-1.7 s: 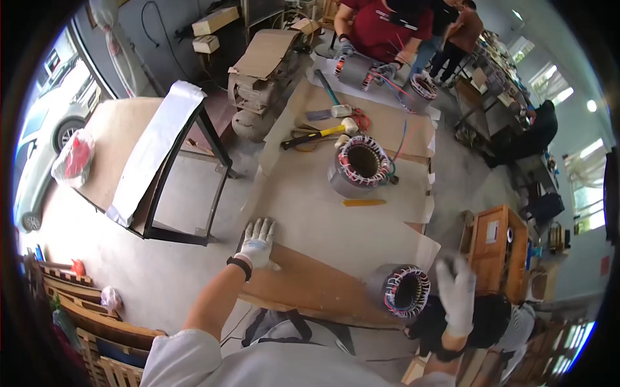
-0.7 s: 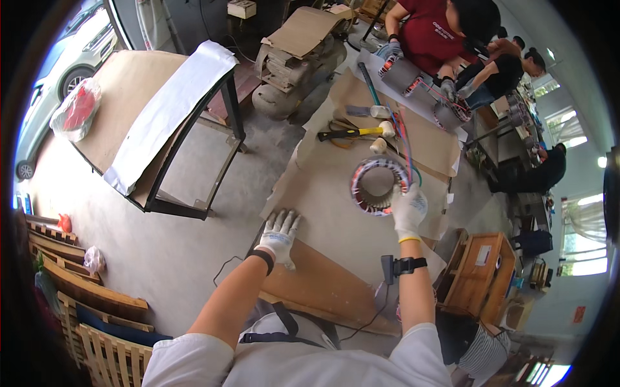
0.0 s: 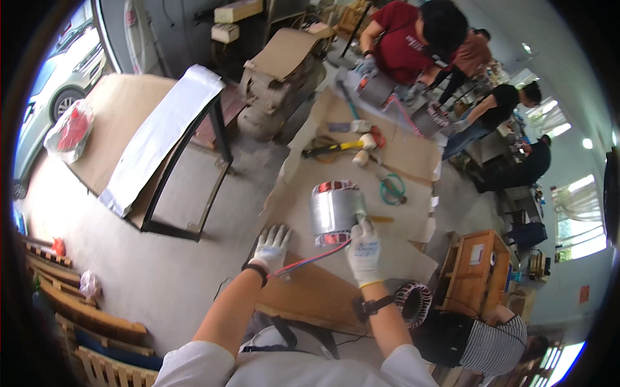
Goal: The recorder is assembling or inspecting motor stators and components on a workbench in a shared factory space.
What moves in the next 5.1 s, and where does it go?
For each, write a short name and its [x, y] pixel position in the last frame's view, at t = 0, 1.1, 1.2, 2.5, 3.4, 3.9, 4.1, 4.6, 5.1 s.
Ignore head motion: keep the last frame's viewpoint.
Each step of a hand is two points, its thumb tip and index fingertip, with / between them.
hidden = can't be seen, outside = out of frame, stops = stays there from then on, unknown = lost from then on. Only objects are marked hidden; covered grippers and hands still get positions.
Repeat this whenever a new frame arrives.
wound motor stator with lead wires: [336, 213] [321, 230] [319, 233] [273, 308] [268, 308] [275, 289] stops
left hand: [278, 262]/[281, 228] [292, 228]/[286, 222] [290, 233]/[285, 228] [269, 320]/[264, 314] [273, 307]/[271, 312] [276, 301]/[275, 287] [281, 303]/[273, 301] [278, 309]/[279, 296] [282, 303]/[274, 300]
right hand: [346, 238]/[348, 230] [343, 249]/[332, 246] [342, 251]/[332, 249] [325, 317]/[323, 305] [330, 307]/[330, 302] [336, 299]/[335, 291] [334, 302]/[334, 294] [359, 282]/[344, 273] [337, 302]/[339, 292]

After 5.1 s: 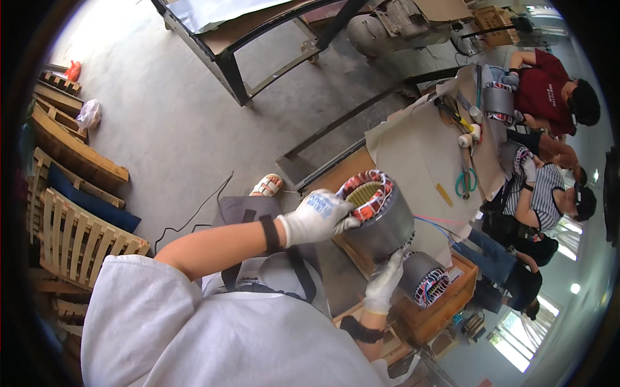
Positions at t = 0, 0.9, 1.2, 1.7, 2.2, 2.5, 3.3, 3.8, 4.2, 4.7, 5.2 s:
wound motor stator with lead wires: [378, 215] [390, 198] [396, 223] [395, 242] [378, 237] [400, 227] [395, 226] [377, 239] [393, 216] [419, 192] [406, 198]
left hand: [357, 226]/[342, 217] [351, 230]/[356, 209] [380, 242]/[380, 224] [393, 232]/[395, 205] [341, 269]/[354, 256] [376, 234]/[385, 201] [373, 241]/[369, 224] [370, 249]/[349, 241] [326, 192]/[332, 183] [321, 192]/[330, 185] [321, 191]/[328, 185]
right hand: [398, 252]/[393, 241] [429, 227]/[424, 213] [426, 227]/[421, 221] [381, 282]/[371, 276] [400, 276]/[395, 259] [415, 262]/[407, 245] [417, 258]/[411, 243] [406, 260]/[393, 253] [415, 256]/[413, 246] [457, 200]/[443, 191] [440, 222]/[430, 214]

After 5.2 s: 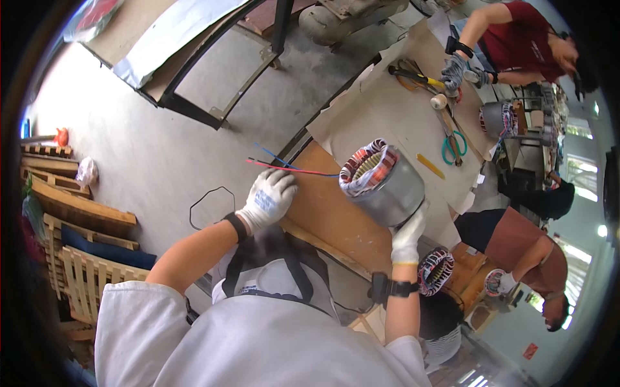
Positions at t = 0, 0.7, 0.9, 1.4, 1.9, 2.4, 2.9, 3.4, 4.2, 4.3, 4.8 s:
wound motor stator with lead wires: [383, 184] [349, 241] [344, 228] [353, 215] [342, 193] [341, 213] [344, 214] [348, 231] stops
left hand: [288, 197]/[293, 190] [347, 239]/[331, 239] [345, 234]/[330, 226] [355, 257]/[351, 239] [330, 238]/[337, 211] [320, 255]/[325, 233] [334, 253]/[347, 238] [349, 251]/[353, 242] [399, 260]/[400, 244] [396, 261]/[398, 246] [393, 256]/[389, 241]
right hand: [428, 201]/[419, 194] [387, 244]/[367, 235] [372, 243]/[360, 228] [381, 246]/[361, 241] [363, 254]/[370, 237] [336, 260]/[342, 260] [339, 259]/[343, 257] [356, 259]/[357, 252] [416, 260]/[411, 242] [415, 261]/[410, 240] [436, 236]/[432, 207]

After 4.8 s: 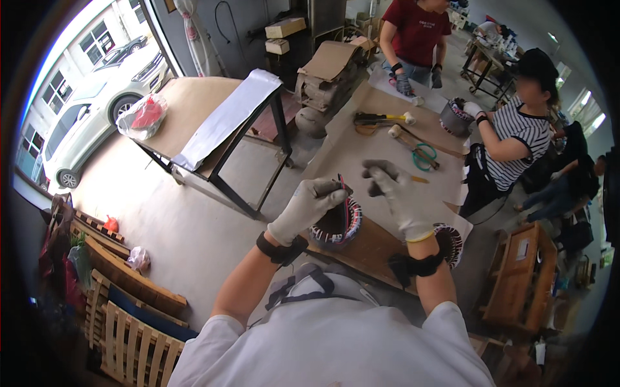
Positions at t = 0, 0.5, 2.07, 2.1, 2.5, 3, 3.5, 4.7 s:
yellow-handled mallet and shears: [383, 119] [383, 119] [383, 119] [383, 119] [383, 119] [383, 119] [383, 119] [398, 134]
left hand: [344, 195]/[345, 194] [306, 233]/[314, 226] [255, 232]/[251, 224] [253, 236]/[249, 227] [217, 302]/[216, 301] [206, 181]/[198, 163] [209, 184]/[207, 170] unknown
right hand: [370, 175]/[366, 166] [367, 251]/[361, 250] [318, 254]/[318, 241] [312, 259]/[311, 247] [301, 279]/[298, 268] [256, 244]/[258, 236] [295, 123]/[298, 121] [382, 145]/[390, 149]

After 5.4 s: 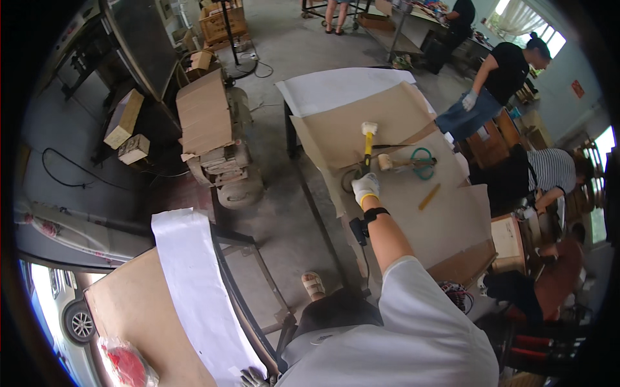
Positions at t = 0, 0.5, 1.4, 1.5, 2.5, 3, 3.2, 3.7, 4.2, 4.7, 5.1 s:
yellow-handled mallet and shears: [367, 155] [375, 162] [320, 376] [321, 374] [406, 361] [446, 354] [466, 354] [490, 299] [496, 238] [480, 183] [464, 152]
right hand: [353, 181]/[366, 178] [366, 179]/[366, 186] outside/[343, 383] outside/[346, 384] [396, 369]/[391, 365] [438, 370]/[430, 368] [455, 371]/[451, 369] [481, 313]/[479, 313] [493, 252]/[494, 255] [477, 196]/[478, 198] [462, 163]/[465, 165]

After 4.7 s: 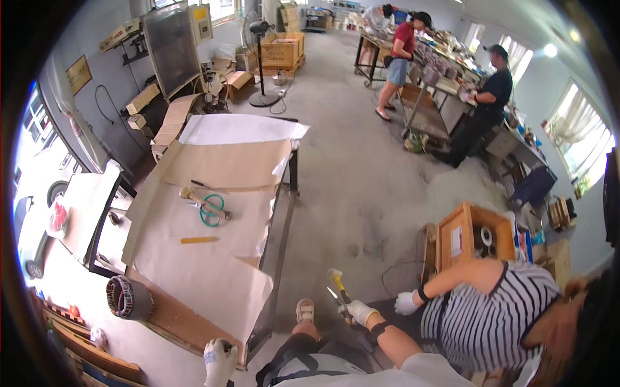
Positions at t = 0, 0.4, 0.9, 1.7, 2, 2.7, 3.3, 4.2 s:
yellow-handled mallet and shears: [342, 293] [360, 252] [380, 194] [392, 153] [376, 119] [349, 71] [350, 66] hidden
left hand: [234, 348]/[228, 347] [284, 296]/[280, 296] [323, 177]/[317, 176] [318, 88]/[314, 90] [304, 96]/[301, 98] [297, 71]/[295, 75] [313, 66]/[310, 68] [328, 5]/[329, 4]
right hand: [338, 309]/[340, 313] [357, 262]/[360, 267] [376, 205]/[378, 209] [387, 145]/[388, 150] [370, 119]/[372, 123] [355, 71]/[354, 75] [349, 65]/[350, 67] [341, 44]/[343, 47]

